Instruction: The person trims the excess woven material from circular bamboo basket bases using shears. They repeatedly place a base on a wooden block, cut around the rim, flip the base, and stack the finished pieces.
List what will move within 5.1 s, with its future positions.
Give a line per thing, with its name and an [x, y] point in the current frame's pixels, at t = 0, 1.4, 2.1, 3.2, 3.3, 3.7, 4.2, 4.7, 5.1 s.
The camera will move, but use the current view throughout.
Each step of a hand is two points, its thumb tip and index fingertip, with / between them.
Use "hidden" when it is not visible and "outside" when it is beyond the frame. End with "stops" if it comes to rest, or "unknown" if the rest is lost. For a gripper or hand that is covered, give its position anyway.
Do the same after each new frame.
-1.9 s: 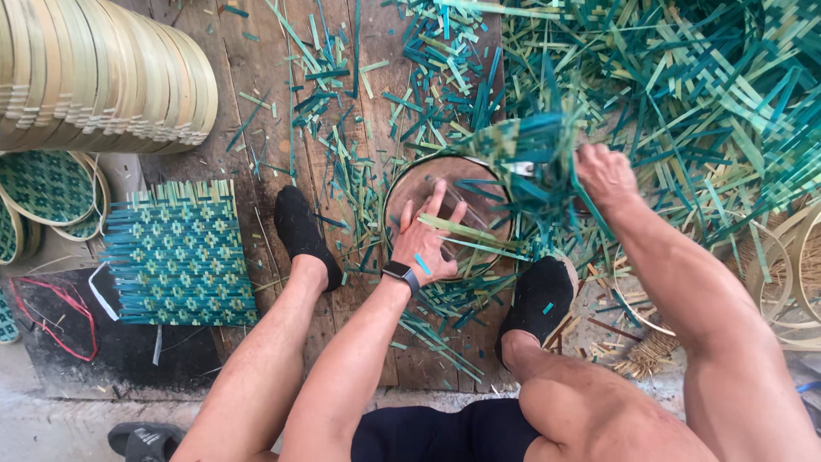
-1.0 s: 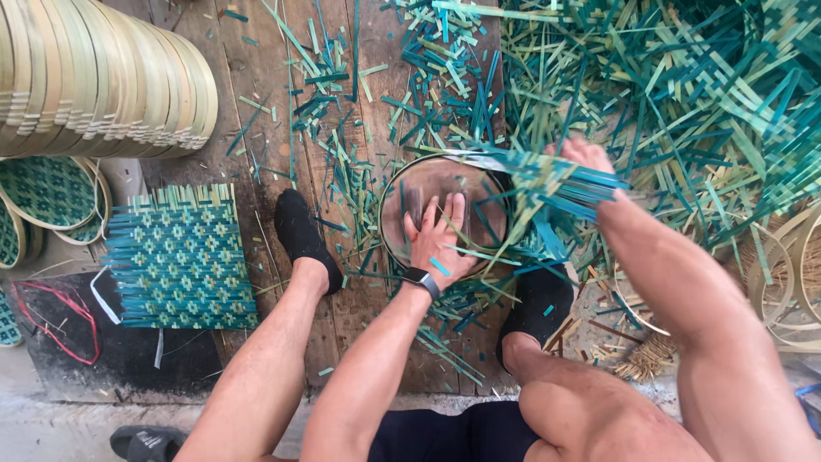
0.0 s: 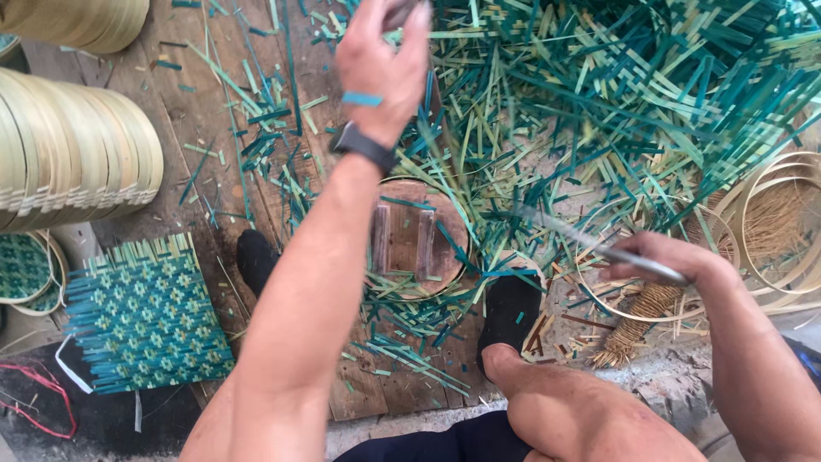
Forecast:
metal shears: [616, 254] [542, 199] stops
round wooden block: [410, 239] [430, 239] [431, 224] [429, 224] [422, 217] [450, 222] [519, 218] [552, 223] [455, 211]
round woven basket base: [413, 240] [434, 241] [434, 225] [427, 230] [419, 225] [426, 216] [344, 205] [291, 50] hidden
left hand: [422, 35]/outside [436, 188]/[434, 179] [391, 184]/[384, 178] [403, 270]/[398, 267] [402, 269]/[386, 263] [427, 254]/[400, 219] [300, 230]/[313, 218] [321, 146]/[335, 145] [403, 218]/[396, 209]
right hand: [601, 273]/[609, 263] [503, 231]/[516, 216] [484, 235]/[492, 229] [480, 237]/[510, 208] [466, 236]/[502, 201] [443, 238]/[444, 224] [557, 230]/[520, 200] [583, 244]/[558, 218] [511, 208]/[489, 202]

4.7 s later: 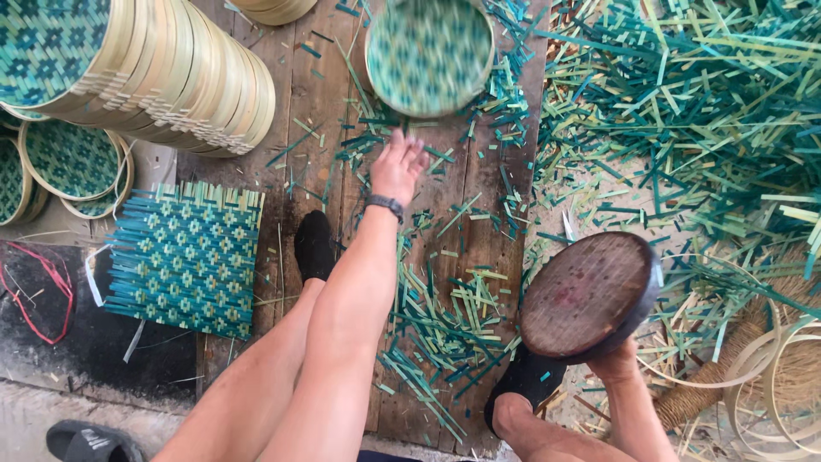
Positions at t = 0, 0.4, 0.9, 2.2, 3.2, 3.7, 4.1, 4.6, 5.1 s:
round wooden block: [590, 296] [504, 250] [492, 252] [492, 252] hidden hidden hidden hidden hidden
round woven basket base: [428, 51] hidden hidden hidden hidden outside stops
square teal woven mat: [186, 261] [186, 261] [197, 255] [124, 225] [469, 238] [463, 239] [485, 234] stops
thin bamboo hoop: [699, 321] [699, 321] [699, 321] [699, 321] [699, 321] [701, 342] [780, 410] outside [759, 387]
left hand: [407, 144]/[419, 148] [450, 237]/[444, 227] [278, 267]/[245, 240] [163, 270]/[146, 253] [400, 248]/[385, 234] [399, 240]/[391, 226] [403, 214]/[377, 190] [421, 223]/[407, 197] [358, 216]/[344, 195]
right hand: [614, 326]/[593, 294] [559, 267]/[536, 254] [533, 312]/[522, 321] [580, 317]/[570, 321] [528, 273]/[527, 260] [633, 382]/[659, 373] outside/[744, 457] outside outside

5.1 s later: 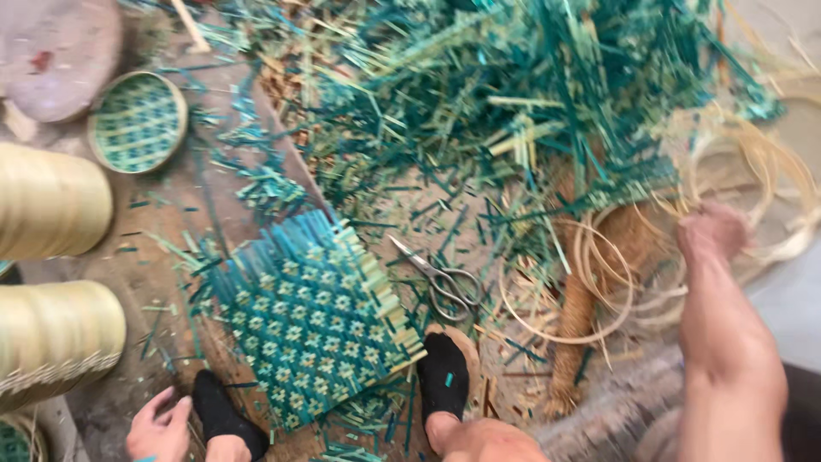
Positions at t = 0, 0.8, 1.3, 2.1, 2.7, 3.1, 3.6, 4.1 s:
bamboo hoop: [738, 193] outside outside [200, 399] [247, 368] [268, 343] [303, 338] [303, 345]
left hand: [188, 388]/[169, 380] outside/[242, 458] outside [108, 443]/[137, 440] [156, 395]/[171, 413] [194, 389]/[207, 374] [262, 374]/[255, 371] [258, 376]/[254, 375]
right hand: [697, 215]/[697, 209] outside outside [225, 316]/[237, 329] [292, 295]/[303, 323] [326, 309]/[330, 298] [345, 307]/[349, 299] [341, 309]/[338, 296]

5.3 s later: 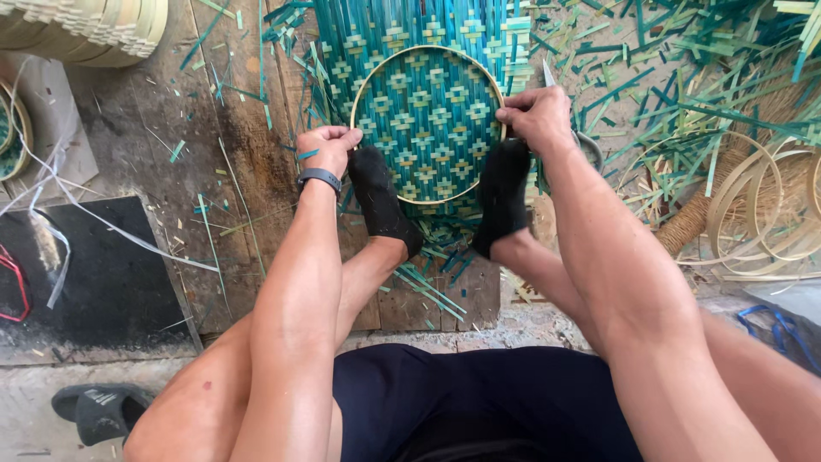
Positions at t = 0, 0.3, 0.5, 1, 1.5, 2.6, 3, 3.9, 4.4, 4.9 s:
square teal woven mat: [426, 105] [426, 105] [432, 99] [427, 88] [446, 117] [433, 128] [432, 139] [424, 129] [435, 140] [424, 143]
bamboo hoop: [427, 124] [425, 122] [436, 116] [435, 104] [449, 129] [438, 132] [439, 139] [427, 129] [435, 142] [424, 143]
left hand: [359, 133]/[351, 132] [361, 118]/[349, 103] [403, 49]/[394, 31] [406, 38]/[401, 27] [426, 48]/[424, 58] [386, 76]/[375, 68] [377, 92]/[372, 102] [361, 113]/[360, 133] [366, 114]/[365, 134] [347, 157]/[333, 144]
right hand: [500, 113]/[508, 103] [460, 147]/[473, 89] [401, 201]/[394, 146] [400, 184]/[393, 148] [458, 47]/[458, 46] [397, 55]/[428, 65] [383, 62]/[403, 39] [443, 42]/[459, 58] [491, 70]/[505, 75] [591, 139]/[617, 126]

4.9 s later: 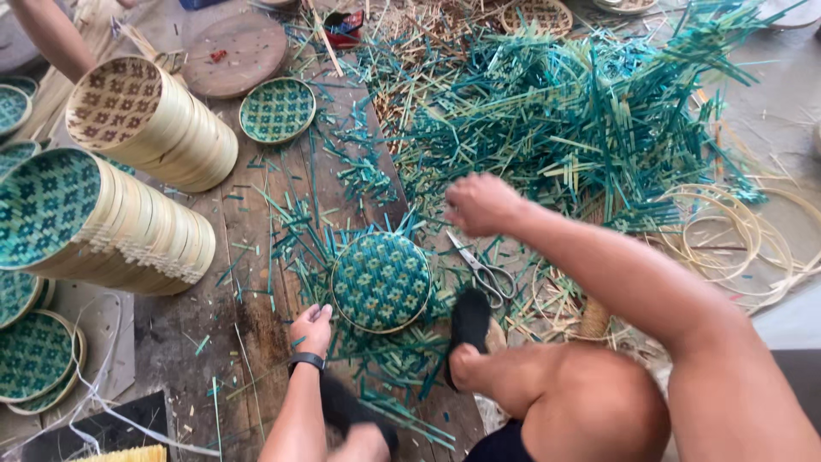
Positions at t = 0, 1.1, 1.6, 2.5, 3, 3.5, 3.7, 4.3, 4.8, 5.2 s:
metal shears: [478, 269] [478, 269] [478, 269] [471, 257] [493, 283] [468, 248] [450, 240] [451, 241] [432, 240] [431, 241]
round wooden block: hidden [378, 273] [382, 248] [393, 246] [383, 243] [388, 247] [390, 247] [390, 256] [389, 263] [389, 266]
square teal woven mat: [381, 281] [369, 278] [378, 254] [390, 256] [374, 263] [386, 264] [388, 264] [381, 270] [381, 276] [381, 278]
left hand: [329, 304]/[318, 303] [337, 298]/[335, 302] [303, 285]/[283, 287] [397, 274]/[399, 225] [405, 242]/[356, 234] [414, 241]/[360, 236] [415, 245]/[362, 237] [412, 262]/[366, 234] [409, 273]/[371, 234] [404, 281]/[378, 234]
right hand: [451, 219]/[463, 212] [399, 248]/[409, 218] [380, 275]/[382, 220] [483, 278]/[496, 258] [485, 287]/[500, 277] [465, 251]/[478, 242] [464, 244]/[476, 232] [461, 243]/[468, 230] [451, 244]/[461, 231] [449, 244]/[456, 225]

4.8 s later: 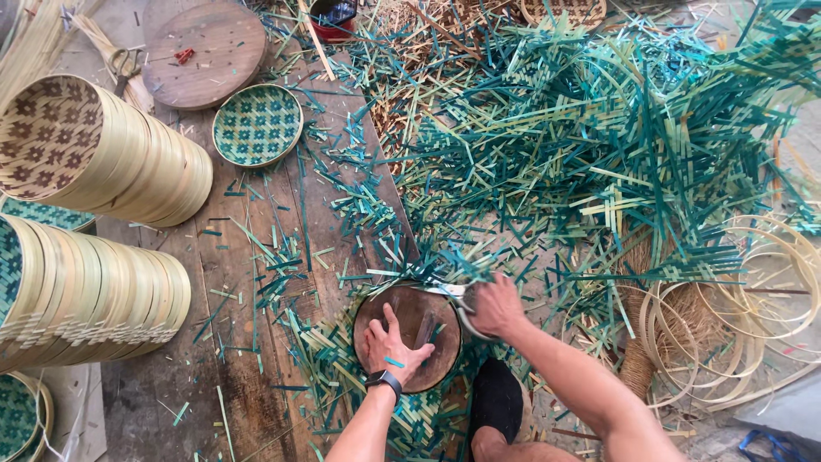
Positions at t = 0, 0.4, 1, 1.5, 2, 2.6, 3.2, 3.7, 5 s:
metal shears: [454, 293] [452, 292] [461, 300] [466, 304] [461, 303] [428, 307] [455, 303] [460, 302] [437, 307]
round wooden block: [407, 338] [407, 341] [401, 347] [400, 348] [394, 351] [397, 356] [396, 354] [399, 355] [394, 364]
bamboo hoop: hidden hidden [402, 348] [401, 349] [395, 352] [397, 357] [397, 355] [399, 356] [394, 365]
left hand: [430, 349]/[384, 301] [425, 358]/[392, 300] [405, 379]/[405, 316] [423, 355]/[379, 321] [426, 348]/[376, 324] [426, 371]/[393, 322] [417, 382]/[404, 327] [411, 392]/[387, 329] [386, 392]/[417, 349]
right hand: [478, 308]/[489, 290] [475, 307]/[483, 282] [479, 307]/[482, 291] [487, 318]/[480, 290] [479, 314]/[482, 291] [461, 309]/[464, 293] [474, 302]/[480, 293] [477, 308]/[484, 293] [470, 314]/[467, 299]

